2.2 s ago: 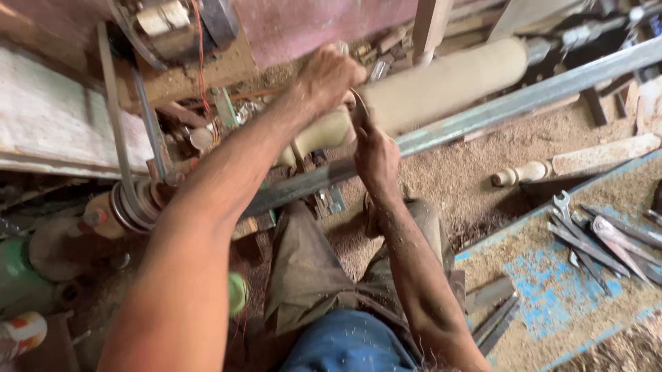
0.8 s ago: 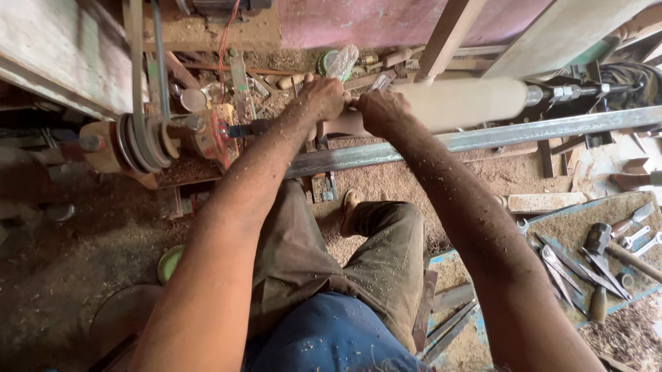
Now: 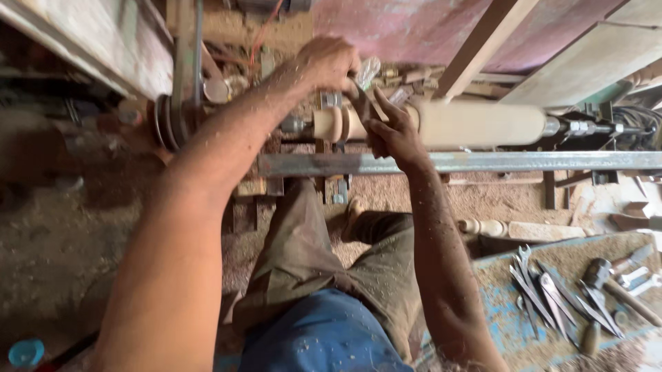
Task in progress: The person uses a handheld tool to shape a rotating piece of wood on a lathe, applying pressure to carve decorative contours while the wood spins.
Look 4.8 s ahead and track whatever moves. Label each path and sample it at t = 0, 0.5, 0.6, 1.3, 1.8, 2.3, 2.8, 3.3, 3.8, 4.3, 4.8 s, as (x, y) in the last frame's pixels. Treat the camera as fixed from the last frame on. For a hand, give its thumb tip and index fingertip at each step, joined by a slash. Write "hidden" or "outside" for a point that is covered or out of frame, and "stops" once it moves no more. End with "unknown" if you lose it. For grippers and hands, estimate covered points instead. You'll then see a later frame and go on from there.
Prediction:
brown sandpaper strip: (361, 100) (351, 100) (360, 101) (341, 104) (334, 98) (357, 101) (335, 108) (370, 97) (361, 106) (358, 115) (377, 113)
left hand: (352, 101)/(340, 90) (347, 81)/(340, 80) (343, 85)/(341, 87) (338, 107)/(332, 106) (329, 103)/(328, 99) (345, 92)/(326, 83) (333, 85)/(326, 79) (358, 90)/(354, 79) (357, 112)/(344, 90) (360, 120)/(346, 92) (382, 100)/(369, 88)
right hand: (370, 122)/(366, 102) (357, 115)/(349, 99) (363, 110)/(354, 95) (357, 110)/(344, 112) (351, 114)/(340, 112) (356, 107)/(350, 93) (344, 132)/(338, 125) (371, 116)/(364, 110) (370, 130)/(363, 125) (358, 154)/(368, 121) (377, 148)/(384, 130)

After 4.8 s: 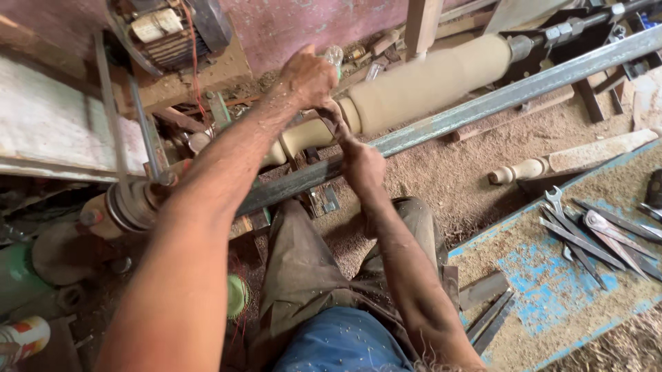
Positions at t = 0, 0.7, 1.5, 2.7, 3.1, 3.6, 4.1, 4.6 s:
brown sandpaper strip: (333, 114) (332, 111) (356, 102) (345, 112) (339, 126) (340, 128) (342, 110) (328, 112)
left hand: (333, 99)/(313, 94) (319, 105)/(322, 104) (339, 87)/(333, 98) (339, 94)/(328, 86) (344, 84)/(328, 83) (337, 120)/(331, 129) (331, 108)/(322, 120) (324, 108)/(311, 112)
right hand: (347, 146)/(346, 127) (352, 144)/(346, 113) (377, 142)/(360, 108) (357, 137)/(356, 116) (358, 144)/(363, 121) (355, 146)/(344, 121) (362, 117)/(337, 112) (349, 120)/(328, 116)

